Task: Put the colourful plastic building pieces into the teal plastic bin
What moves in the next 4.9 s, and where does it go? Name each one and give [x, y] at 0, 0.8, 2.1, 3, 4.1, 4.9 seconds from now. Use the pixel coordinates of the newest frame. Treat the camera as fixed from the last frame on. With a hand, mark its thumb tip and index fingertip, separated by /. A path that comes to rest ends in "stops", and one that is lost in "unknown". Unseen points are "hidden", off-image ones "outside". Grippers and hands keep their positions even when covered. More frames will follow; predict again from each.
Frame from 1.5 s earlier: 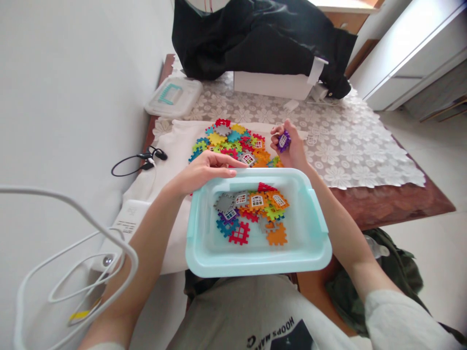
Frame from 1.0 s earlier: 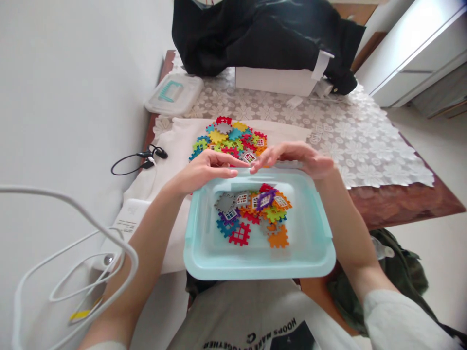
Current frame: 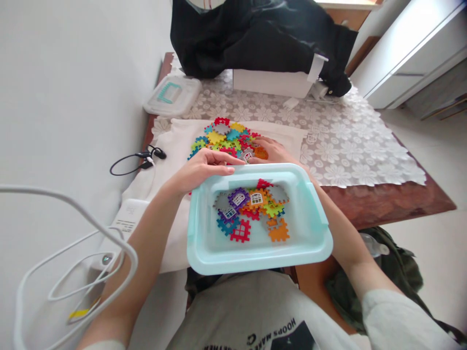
orange and grey building pieces: [250, 156] [262, 151] [279, 142] [259, 198] stops
right hand: [250, 161]/[250, 141] [256, 146]/[252, 147] [285, 113]/[272, 134] [316, 135]/[294, 130] [277, 172]/[269, 159] [275, 176]/[264, 163]

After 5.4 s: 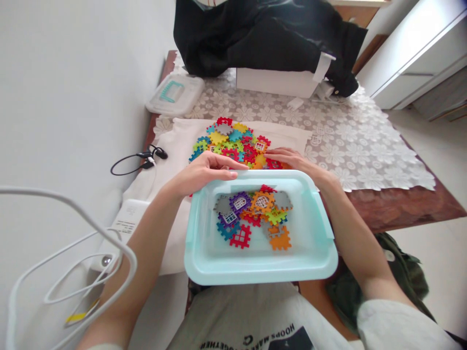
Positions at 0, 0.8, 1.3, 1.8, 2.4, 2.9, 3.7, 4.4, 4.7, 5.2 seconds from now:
red and yellow building pieces: [279, 162] [279, 162] [284, 158] [297, 148] [242, 241] stops
right hand: [274, 175]/[262, 158] [278, 177]/[266, 158] [278, 166]/[277, 157] [306, 155]/[290, 141] [286, 175]/[280, 158] [279, 169]/[278, 158] [276, 172]/[272, 161] [272, 171]/[273, 157] [273, 173]/[272, 158] [277, 163]/[278, 154]

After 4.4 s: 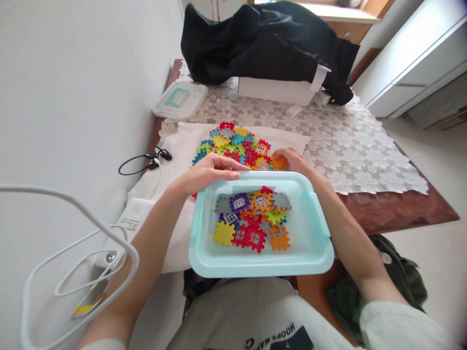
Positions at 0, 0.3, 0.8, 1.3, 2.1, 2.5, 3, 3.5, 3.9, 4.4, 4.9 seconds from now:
lime green and orange building pieces: [279, 162] [278, 163] [284, 159] [275, 181] [253, 233] stops
purple and grey building pieces: hidden hidden hidden hidden [268, 162] [276, 161] [308, 165] [281, 199] stops

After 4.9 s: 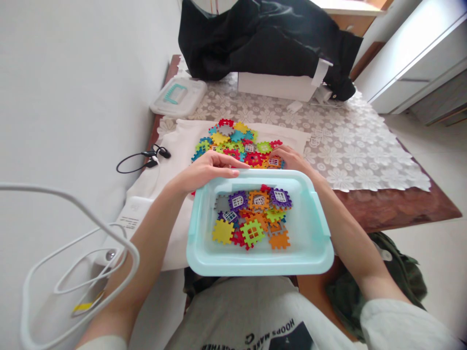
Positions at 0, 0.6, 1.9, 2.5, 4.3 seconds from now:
orange and blue building pieces: [274, 162] [280, 161] [306, 163] [226, 200] [226, 200]
bunch of green, red and purple building pieces: hidden [266, 150] [266, 150] [274, 155] [273, 161]
right hand: [267, 171]/[267, 161] [275, 169]/[271, 164] [317, 173]/[303, 150] [268, 166]/[261, 155] [273, 174]/[262, 165]

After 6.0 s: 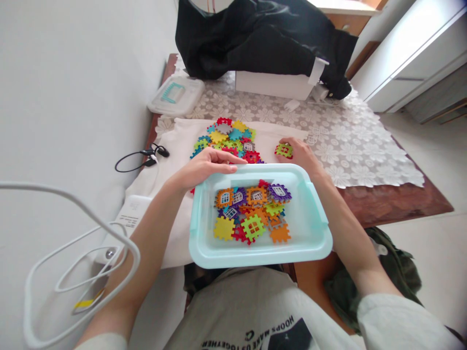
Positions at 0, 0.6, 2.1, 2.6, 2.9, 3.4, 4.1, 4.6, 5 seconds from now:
bunch of green, red and purple building pieces: [284, 150] [287, 156] [260, 156] [262, 156] [264, 156] [266, 156] [277, 157] [296, 164] [234, 212]
right hand: [280, 156]/[279, 145] [281, 162]/[277, 154] [261, 168]/[252, 154] unknown

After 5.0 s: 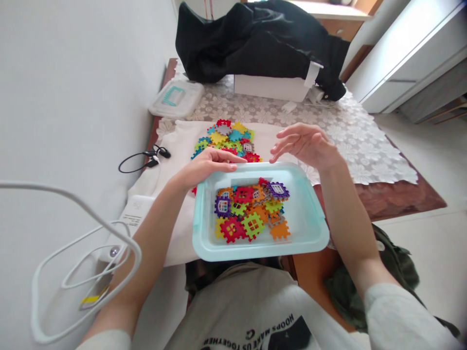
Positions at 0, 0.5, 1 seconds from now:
right hand: [314, 132]/[276, 137] [251, 168]/[244, 160] [250, 167]/[246, 162]

